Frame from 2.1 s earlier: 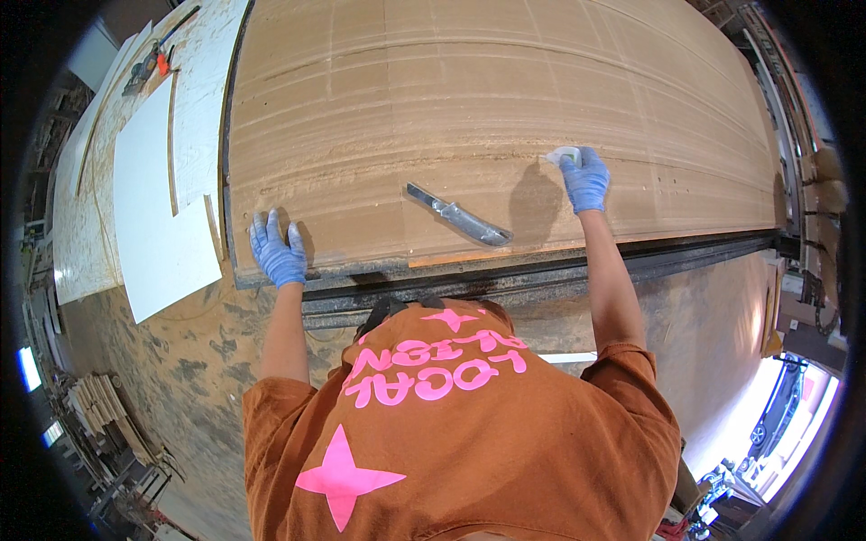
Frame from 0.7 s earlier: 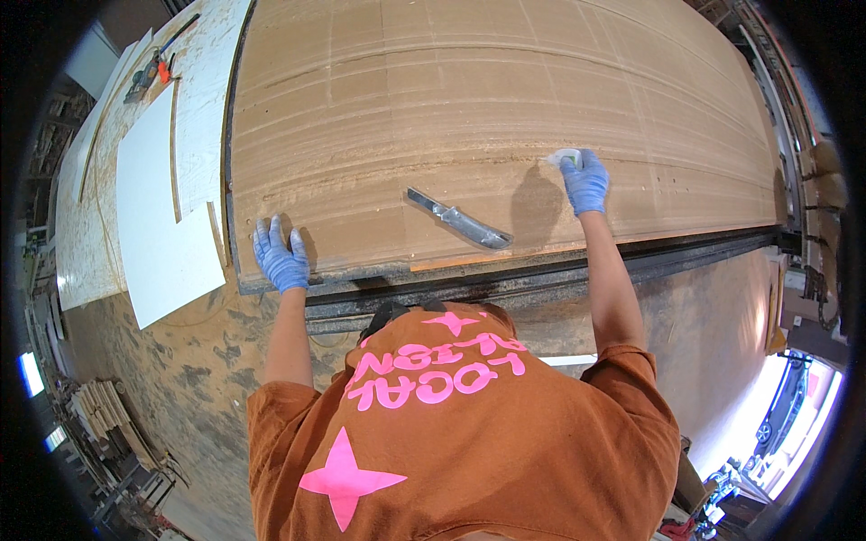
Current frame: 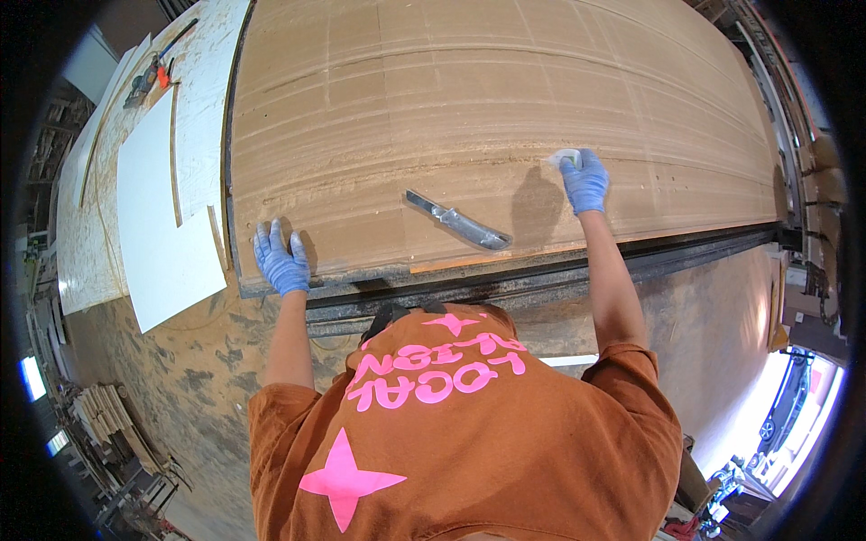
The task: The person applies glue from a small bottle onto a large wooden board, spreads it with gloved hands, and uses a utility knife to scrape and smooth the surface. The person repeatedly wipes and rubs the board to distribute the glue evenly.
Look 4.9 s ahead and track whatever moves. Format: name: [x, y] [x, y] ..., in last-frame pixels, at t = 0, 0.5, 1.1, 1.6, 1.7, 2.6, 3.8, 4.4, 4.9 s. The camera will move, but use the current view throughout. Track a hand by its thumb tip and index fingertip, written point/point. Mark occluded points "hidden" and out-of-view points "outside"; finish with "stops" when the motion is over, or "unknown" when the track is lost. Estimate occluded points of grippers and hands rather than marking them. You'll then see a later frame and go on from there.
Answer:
small white glue bottle: [566, 158] [565, 159] [563, 160] [565, 161] [564, 160] [560, 162] [522, 167] [357, 170] [181, 373]
left hand: [295, 234]/[274, 221] [294, 234]/[274, 221] [294, 234]/[274, 220] [293, 235]/[274, 220] [293, 235]/[274, 221] [294, 233]/[274, 220] [295, 230]/[273, 216] [279, 246]/[306, 212] [164, 419]/[158, 407]
right hand: [561, 160]/[571, 157] [562, 160]/[572, 157] [560, 162]/[570, 160] [562, 161]/[572, 162] [562, 161]/[572, 161] [557, 163]/[568, 161] [541, 185]/[521, 174] [331, 238]/[317, 234] [323, 282]/[319, 278]

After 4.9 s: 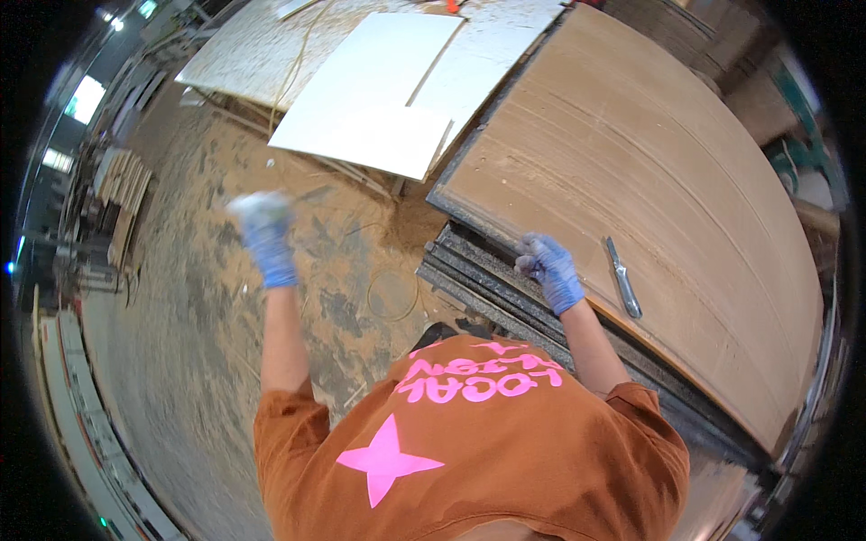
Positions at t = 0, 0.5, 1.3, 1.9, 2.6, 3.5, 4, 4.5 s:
small white glue bottle: [260, 208] [274, 231] [324, 233] [332, 291] hidden [278, 148] stops
gray utility knife: [622, 279] [622, 279] [613, 274] [467, 204] [341, 123] [288, 73] [280, 67] [280, 67]
left hand: [269, 203]/[267, 191] [271, 231]/[268, 223] [320, 228]/[316, 227] [339, 286]/[332, 280] [285, 344]/[284, 344] [243, 280]/[247, 282] [224, 226]/[224, 226] [218, 238]/[217, 240]
right hand: [534, 241]/[524, 237] [576, 269]/[590, 257] [610, 291]/[622, 277] [476, 223]/[485, 206] [352, 132]/[359, 114] [294, 78]/[302, 64] [256, 168]/[258, 165] [277, 193]/[277, 187]

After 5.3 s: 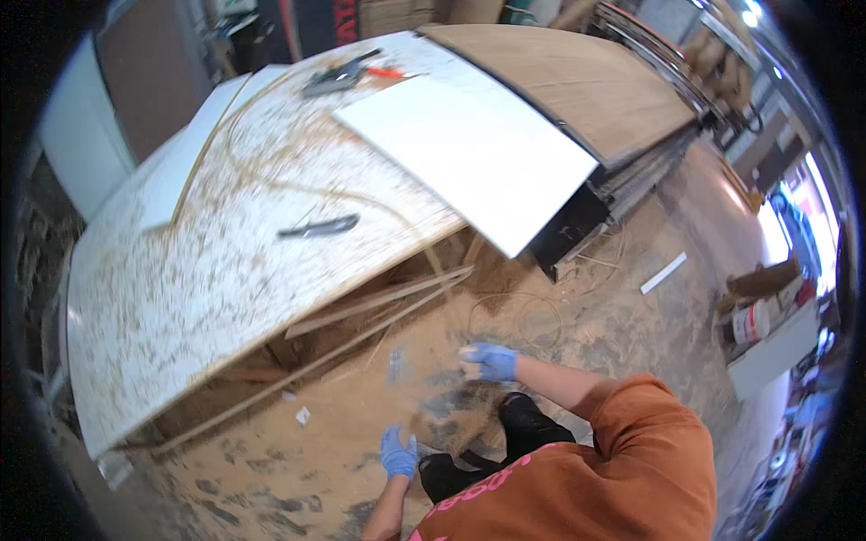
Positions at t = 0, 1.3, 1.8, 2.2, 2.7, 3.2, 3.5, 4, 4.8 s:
handful of sawdust: [470, 360] [587, 97] [541, 91] [543, 88] [548, 94] [554, 92] [556, 103] [558, 93] [563, 99]
left hand: [414, 438]/[398, 425] [564, 94]/[555, 91] [539, 87]/[520, 93] [534, 81]/[515, 88] stops
right hand: [467, 363]/[455, 358] [585, 91]/[582, 93] [539, 91]/[536, 89] [553, 91]/[546, 81] [557, 101]/[550, 86] [556, 103]/[551, 88] [575, 94]/[579, 85] [549, 97]/[544, 84] [569, 99]/[571, 89]

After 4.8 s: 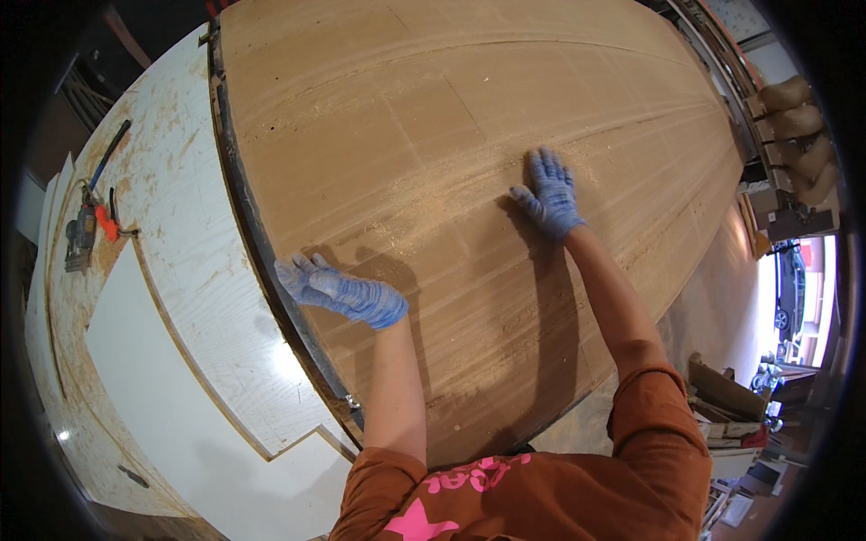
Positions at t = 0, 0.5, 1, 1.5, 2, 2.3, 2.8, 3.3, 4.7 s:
handful of sawdust: [501, 183] [502, 180] [520, 168] [532, 165] [534, 168] [538, 168] [546, 168] [546, 166] [557, 166]
right hand: [514, 192]/[536, 154] [501, 209]/[512, 159] [543, 174]/[562, 141] [595, 159]/[613, 141] [581, 163]/[597, 138] unknown

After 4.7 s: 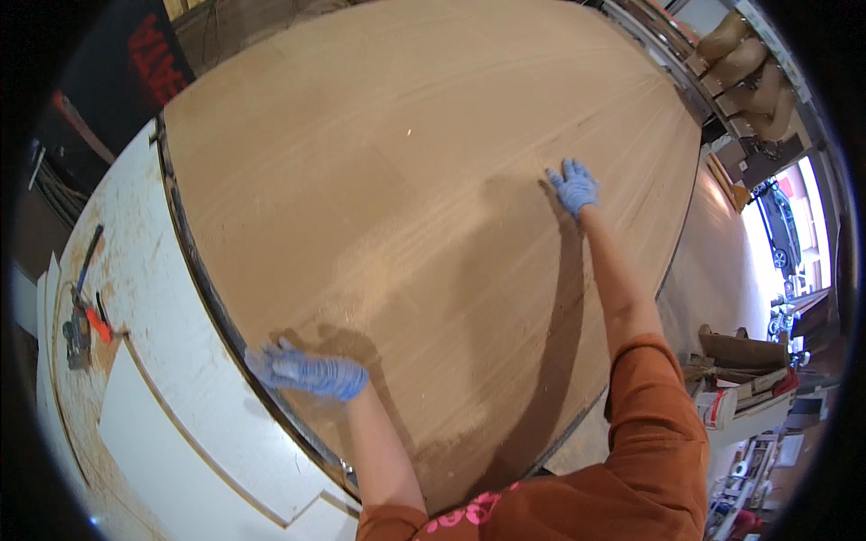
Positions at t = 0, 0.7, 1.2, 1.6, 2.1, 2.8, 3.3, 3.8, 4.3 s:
handful of sawdust: [507, 192] [500, 198] [488, 214] [466, 245] [395, 271] [378, 308] [391, 305] [354, 339] hidden
left hand: [271, 363]/[245, 354] [270, 363]/[245, 355] [270, 364]/[244, 356] [269, 361]/[247, 354] [274, 365]/[252, 353] [256, 375]/[243, 362] [254, 372]/[240, 361] [260, 376]/[242, 361] [262, 380]/[243, 364]
right hand: [549, 174]/[568, 162] [543, 176]/[562, 155] [486, 245]/[492, 195] [485, 268]/[478, 215] [423, 244]/[417, 192] [424, 394]/[386, 341] [436, 376]/[406, 319] [394, 398]/[354, 330] [340, 356]/[310, 308]

